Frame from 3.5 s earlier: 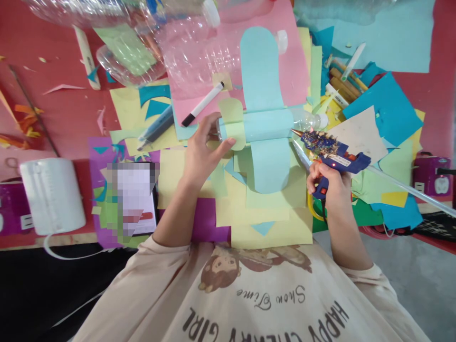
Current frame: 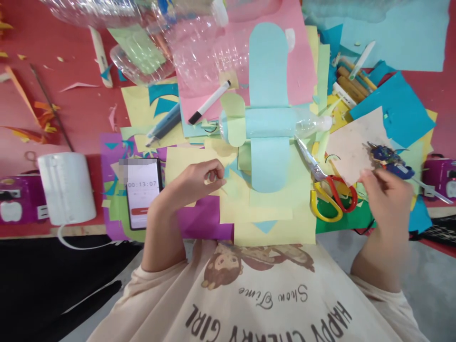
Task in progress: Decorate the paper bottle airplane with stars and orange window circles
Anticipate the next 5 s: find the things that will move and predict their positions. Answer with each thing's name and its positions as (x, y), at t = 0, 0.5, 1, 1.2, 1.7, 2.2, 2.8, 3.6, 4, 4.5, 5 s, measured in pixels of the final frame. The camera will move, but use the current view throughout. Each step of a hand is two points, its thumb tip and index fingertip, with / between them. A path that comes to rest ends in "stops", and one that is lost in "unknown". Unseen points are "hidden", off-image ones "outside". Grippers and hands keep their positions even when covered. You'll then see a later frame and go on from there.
light green paper strip: hidden (271, 174) (274, 129) (272, 131) (272, 130) (270, 127) (271, 128) (270, 128) (270, 128) (269, 131) (269, 132)
left hand: (223, 180)/(216, 182) (263, 170)/(248, 170) (236, 127)/(233, 134) (233, 130)/(226, 114) (250, 135)/(226, 105) (250, 131)/(229, 111) (254, 132)/(229, 110) (265, 132)/(221, 89) (260, 130)/(214, 87) (265, 138)/(216, 92) (252, 133)/(219, 95)
right hand: (361, 173)/(364, 188) (285, 184)/(289, 188) (293, 127)/(301, 140) (289, 128)/(297, 139) (286, 127)/(296, 136) (300, 120)/(303, 112) (288, 125)/(291, 103) (272, 131)/(290, 99) (287, 127)/(296, 100) (269, 133)/(287, 103) (284, 131)/(296, 101)

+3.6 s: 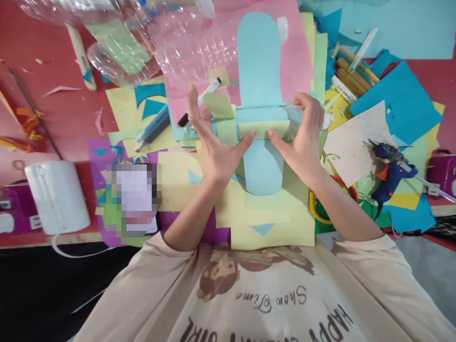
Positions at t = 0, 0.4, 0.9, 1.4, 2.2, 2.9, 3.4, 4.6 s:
plastic bottle airplane with paper wings: (262, 122) (262, 121) (262, 123) (262, 124) (262, 122) (262, 123) (263, 123) (263, 111)
light green paper strip: (264, 129) (264, 129) (263, 132) (263, 133) (264, 132) (263, 133) (263, 133) (263, 120)
left hand: (258, 135)/(206, 91) (252, 132)/(199, 88) (259, 140)/(203, 92) (245, 135)/(207, 96) (242, 137)/(218, 109) (249, 139)/(222, 112) (251, 140)/(219, 110) (201, 114)/(180, 94)
right hand: (267, 132)/(285, 97) (282, 128)/(291, 98) (263, 134)/(282, 101) (280, 131)/(290, 99) (287, 133)/(291, 102) (279, 132)/(289, 100) (272, 133)/(288, 102) (293, 130)/(299, 99)

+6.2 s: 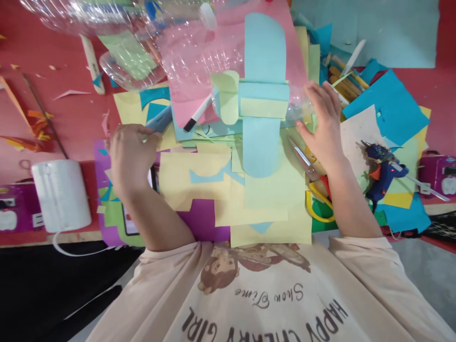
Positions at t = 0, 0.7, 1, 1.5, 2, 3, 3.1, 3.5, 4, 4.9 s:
plastic bottle airplane with paper wings: (264, 100) (264, 100) (264, 100) (264, 100) (264, 100) (264, 100) (264, 100) (264, 100) (266, 109) (266, 115)
light green paper strip: (264, 108) (264, 108) (264, 108) (264, 108) (264, 108) (264, 108) (264, 108) (264, 108) (267, 124) (264, 129)
gray pen: (182, 130) (255, 142) (255, 142) (255, 134) (262, 143) (304, 149) (310, 147) (296, 149) (289, 156) (302, 142)
scissors with yellow and red handles: (314, 175) (311, 175) (321, 169) (354, 167) (324, 163) stops
right hand: (299, 123)/(300, 90) (301, 168)/(309, 165) (311, 162)/(321, 162) (348, 153)/(364, 156) (296, 155)/(294, 151) (304, 137)/(287, 147) (310, 134)/(293, 145) (293, 139)/(276, 139) (288, 151)/(272, 150) (299, 133)/(282, 134)

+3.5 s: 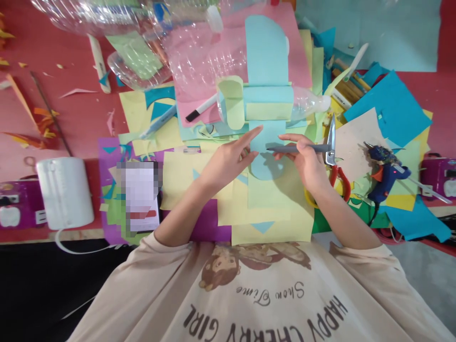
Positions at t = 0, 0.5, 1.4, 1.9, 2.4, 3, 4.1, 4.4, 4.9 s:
plastic bottle airplane with paper wings: (269, 104) (270, 110) (269, 115) stops
light green paper strip: (269, 111) (270, 124) (268, 129) (269, 129) hidden hidden hidden hidden hidden
gray pen: (301, 148) (294, 156) (310, 142) (310, 135) (281, 151) (275, 153) (282, 154) (289, 153) (302, 152)
left hand: (254, 154)/(261, 128) (258, 162)/(260, 134) (254, 164)/(259, 136) stops
right hand: (297, 139)/(279, 139) (292, 151)/(276, 150) (303, 133)/(285, 135) (304, 125)/(286, 131) (268, 152)/(265, 152) (262, 155)/(262, 154) (270, 156)/(269, 157) (276, 155)/(275, 156) (287, 153)/(286, 154)

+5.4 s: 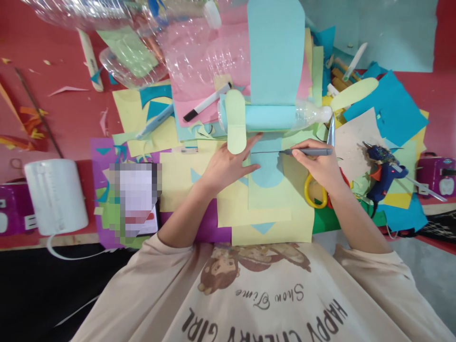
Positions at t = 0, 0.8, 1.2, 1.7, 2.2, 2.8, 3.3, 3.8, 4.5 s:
gray pen: (306, 152) (319, 139) (279, 149) (275, 151) (311, 141) (309, 156) (312, 155) (308, 157) (301, 165)
right hand: (292, 152)/(292, 155) (305, 131)/(290, 139) (264, 151)/(264, 151) (262, 154)/(261, 154) (295, 138)/(290, 138) (293, 153)/(292, 153) (295, 152)/(294, 152) (292, 154)/(292, 156) (286, 163)/(286, 166)

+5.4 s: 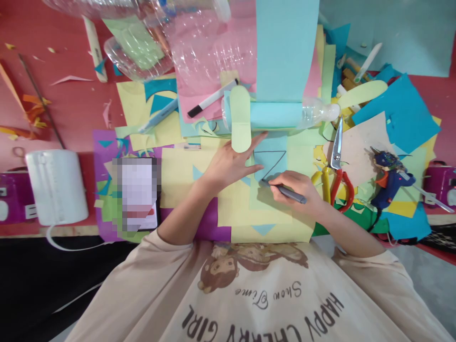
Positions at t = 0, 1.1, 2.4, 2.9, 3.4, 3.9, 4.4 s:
gray pen: (284, 190) (311, 153) (292, 151) (291, 155) (291, 159) (290, 162) (291, 168)
right hand: (272, 189)/(271, 192) (294, 151)/(291, 151) (284, 152)/(278, 145) (283, 155)/(277, 152) (281, 159)/(276, 159) (281, 162)/(276, 163) (278, 168)/(276, 172)

